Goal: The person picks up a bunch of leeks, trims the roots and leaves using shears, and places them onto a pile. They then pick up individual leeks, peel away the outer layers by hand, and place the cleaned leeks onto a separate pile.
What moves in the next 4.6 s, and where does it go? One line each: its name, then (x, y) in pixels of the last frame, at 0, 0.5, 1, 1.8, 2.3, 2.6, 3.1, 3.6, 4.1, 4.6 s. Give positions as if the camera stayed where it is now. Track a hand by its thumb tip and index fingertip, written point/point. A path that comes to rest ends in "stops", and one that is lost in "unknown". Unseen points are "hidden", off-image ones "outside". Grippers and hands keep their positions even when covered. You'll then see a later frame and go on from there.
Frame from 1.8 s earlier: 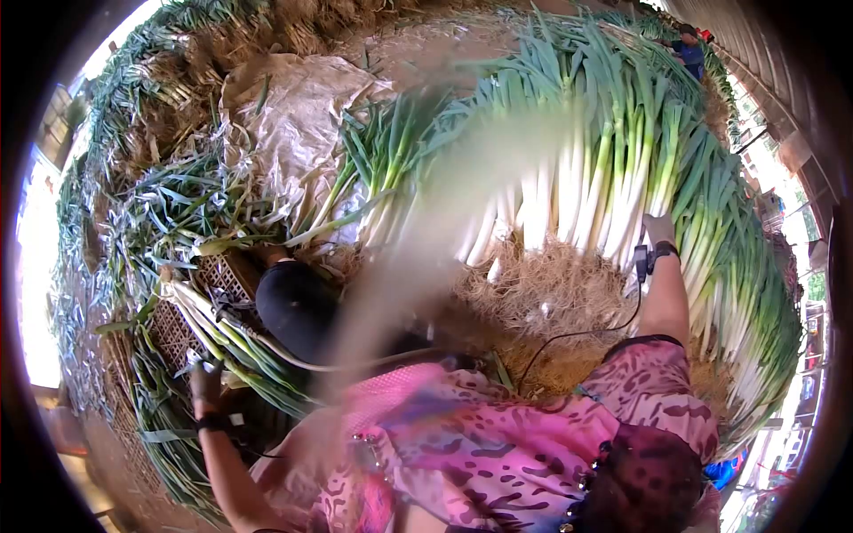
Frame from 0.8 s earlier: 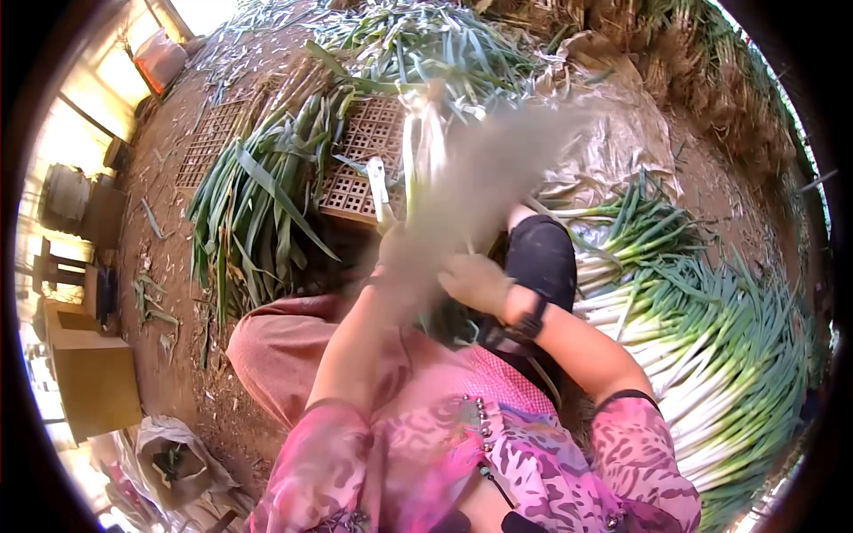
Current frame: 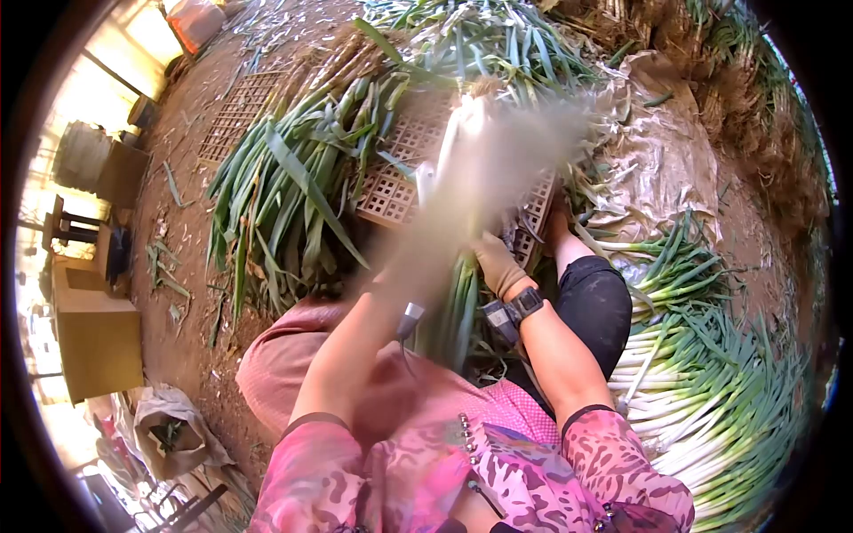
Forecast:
bunch of peeled leeks: (460, 220) (406, 233) (349, 230) (382, 274) (233, 222) (237, 208) (258, 259) (322, 234) (465, 235) hidden
stripped leek leaves: hidden hidden hidden (583, 175) (421, 198) hidden hidden hidden hidden hidden
left hand: (447, 247)/(451, 235) (412, 273)/(422, 250) (379, 267)/(391, 234) (391, 302)/(398, 282) (250, 209)/(256, 209) (257, 227)/(265, 218) (284, 322)/(294, 299) (340, 264)/(337, 244) (408, 323)/(417, 260) (406, 293)/(409, 281)
right hand: (460, 238)/(456, 236) (423, 254)/(418, 230) (372, 257)/(387, 204) (632, 14)/(622, 16) (417, 181)/(415, 155) (302, 33)/outside outside (420, 121)/(398, 96) (526, 191)/(509, 181) unknown

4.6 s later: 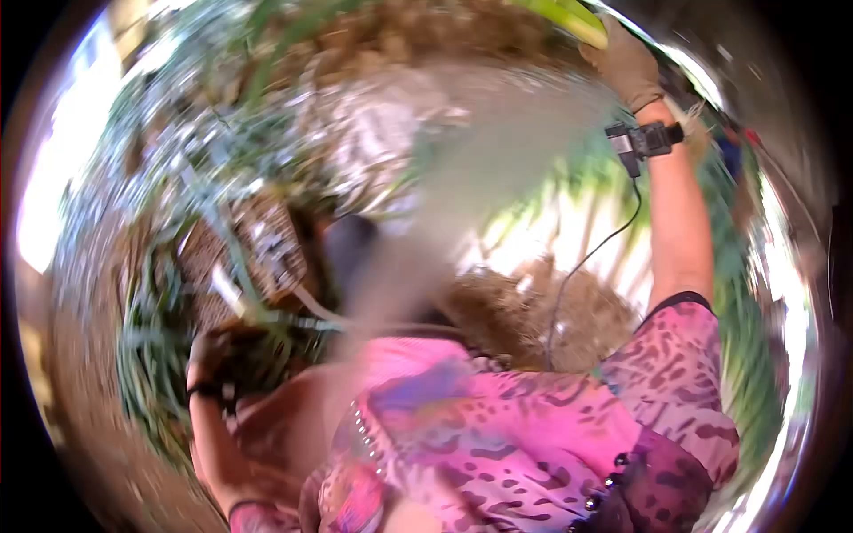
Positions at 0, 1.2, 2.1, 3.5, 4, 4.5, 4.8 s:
bundle of unpeeled leeks: (153, 333) (153, 333) (138, 356) (137, 329) (172, 311) (165, 287) (172, 298)
air gun with hose: (273, 251) (273, 251) (246, 216) (276, 244) stops
left hand: (228, 336)/(228, 331) (316, 277)/(310, 264) (102, 359)/(103, 365) (121, 328)/(131, 328) (175, 336)/(178, 338) (185, 293)/(172, 298) (195, 330)/(188, 324)
right hand: (585, 45)/(595, 23) (623, 189)/(626, 184) (235, 243)/(244, 234) (142, 293)/(141, 306) (191, 286)/(197, 289) (281, 298)/(285, 259) (283, 268)/(292, 241)

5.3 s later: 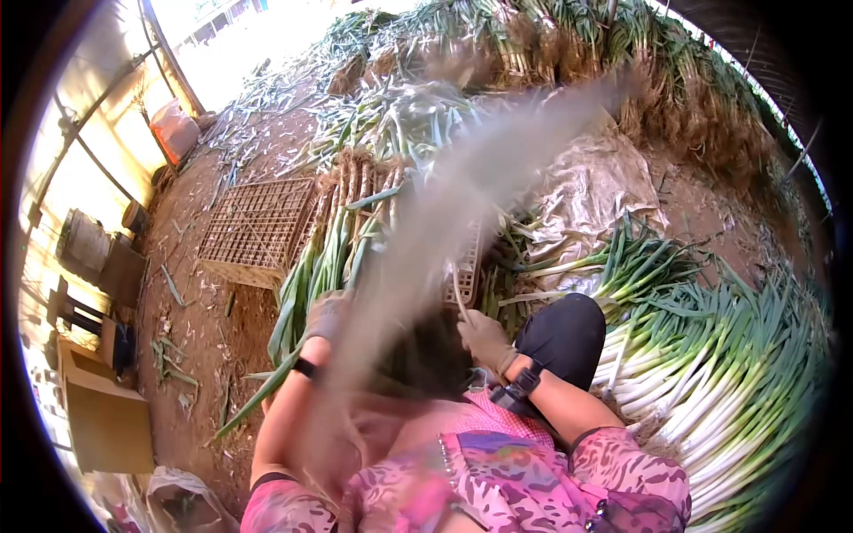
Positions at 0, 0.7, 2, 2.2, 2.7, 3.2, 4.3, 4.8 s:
air gun with hose: (462, 268) (465, 283) (468, 292) (469, 293) (469, 292) (472, 291) (451, 300) (486, 307)
left hand: (372, 314)/(354, 298) (465, 340)/(460, 335) (422, 295)/(414, 286) (437, 302)/(434, 291) (440, 285)/(426, 282) (441, 293)/(436, 292) (421, 307)/(427, 306) (435, 302)/(450, 311)
right hand: (457, 329)/(457, 330) (449, 303)/(458, 303) (456, 313)/(467, 308) (455, 310)/(468, 307) (458, 309)/(471, 304) (455, 304)/(460, 294) (437, 311)/(443, 304) (473, 335)/(478, 325)

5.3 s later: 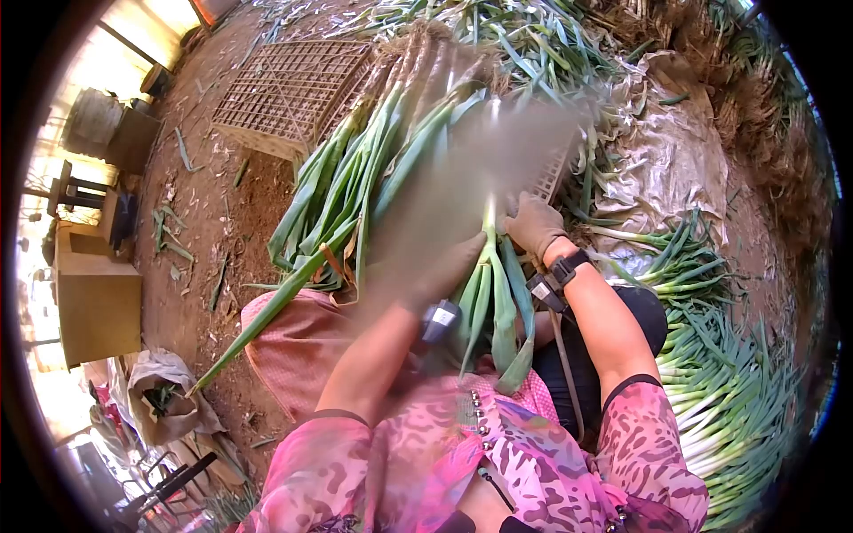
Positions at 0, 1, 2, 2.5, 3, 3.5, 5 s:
air gun with hose: (513, 203) (511, 228) (513, 235) (540, 201) (543, 214) (539, 235) (511, 232)
single leek: (490, 227) (496, 233) (496, 233) (511, 227) (518, 216) hidden (530, 211)
single leek: hidden (437, 133) (486, 232) (491, 226) (505, 214) (516, 215) (504, 218)
left hand: (483, 234)/(500, 245) (439, 152)/(426, 137) (507, 263)/(487, 257) (511, 266)/(491, 248) (512, 245)/(503, 231) (521, 234)/(516, 223) (490, 248)/(480, 241)
right hand: (508, 216)/(526, 206) (509, 251)/(525, 239) (509, 261)/(527, 251) (531, 216)/(548, 214) (535, 233)/(549, 230) (533, 270)/(547, 265) (508, 255)/(524, 249)

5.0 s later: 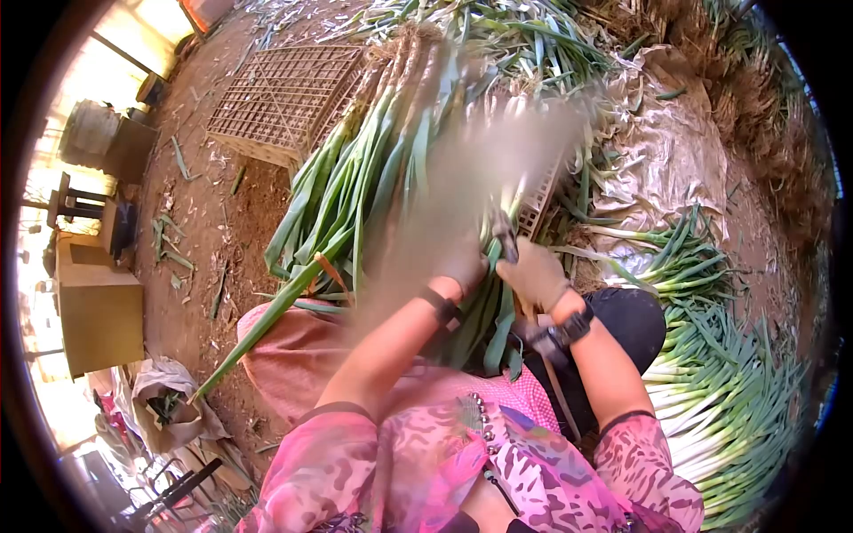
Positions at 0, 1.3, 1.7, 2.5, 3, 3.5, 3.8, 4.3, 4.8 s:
air gun with hose: (505, 237) (503, 229) (498, 232) (501, 232) (511, 276) (497, 256) (499, 199) (494, 252) (487, 174)
single leek: (497, 224) (502, 201) stops
single leek: hidden (454, 208) (452, 214) (471, 216) (468, 222) (464, 221) (475, 227) (469, 227) (472, 221)
left hand: (484, 254)/(474, 246) (460, 215)/(445, 185) (449, 206)/(434, 198) (472, 250)/(463, 231) (463, 246)/(446, 222) (467, 253)/(437, 228) (474, 260)/(443, 225) (461, 259)/(439, 230) (472, 272)/(465, 242)
right hand: (502, 261)/(519, 254) (497, 245)/(513, 242) (491, 249)/(503, 245) (495, 251)/(512, 244) (513, 315)/(527, 304) (499, 288)/(515, 275) (493, 221)/(509, 216) (496, 285)/(512, 271) (479, 189)/(499, 186)

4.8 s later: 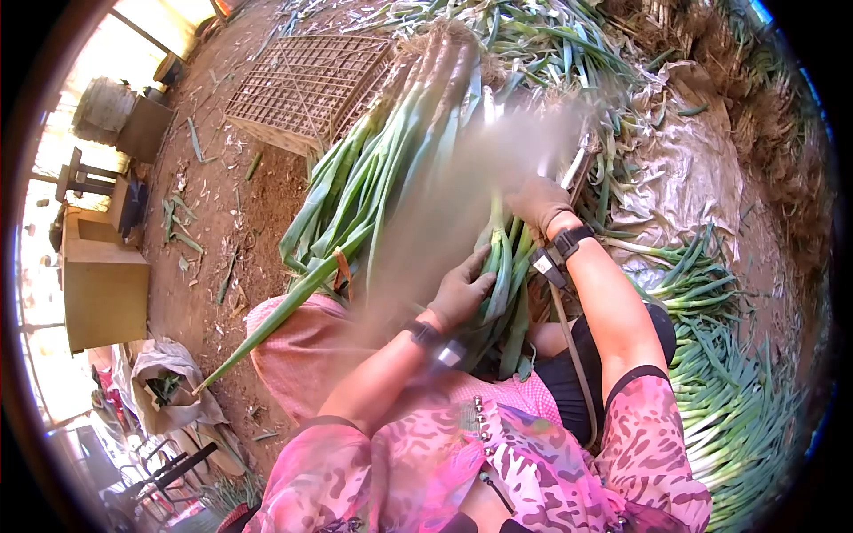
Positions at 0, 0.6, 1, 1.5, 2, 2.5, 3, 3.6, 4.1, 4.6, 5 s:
air gun with hose: (514, 180) (520, 214) (523, 231) (522, 236) (516, 240) (527, 234) (529, 247) (533, 225) (525, 277) (536, 204) (540, 200)
single leek: (497, 227) (494, 230) (505, 244) hidden hidden hidden hidden hidden hidden hidden hidden
single leek: hidden hidden hidden (443, 152) (458, 188) (459, 191) (487, 209) (502, 229) (498, 228) (510, 227) (513, 228)
left hand: (493, 278)/(487, 248) (476, 271)/(474, 240) (506, 312)/(512, 281) (441, 182)/(433, 163) (469, 223)/(456, 205) (461, 252)/(448, 231) (496, 235)/(484, 216) (507, 258)/(496, 234) (506, 257)/(498, 233) (507, 273)/(497, 250) (514, 268)/(504, 238)
right hand: (506, 195)/(525, 193) (516, 236)/(534, 227) (523, 250)/(540, 239) (516, 268)/(531, 264) (510, 268)/(526, 266) (515, 262)/(528, 262) (517, 278)/(531, 273) (518, 241)/(537, 236) (520, 308)/(537, 299) (530, 212)/(546, 215) (531, 212)/(545, 218)

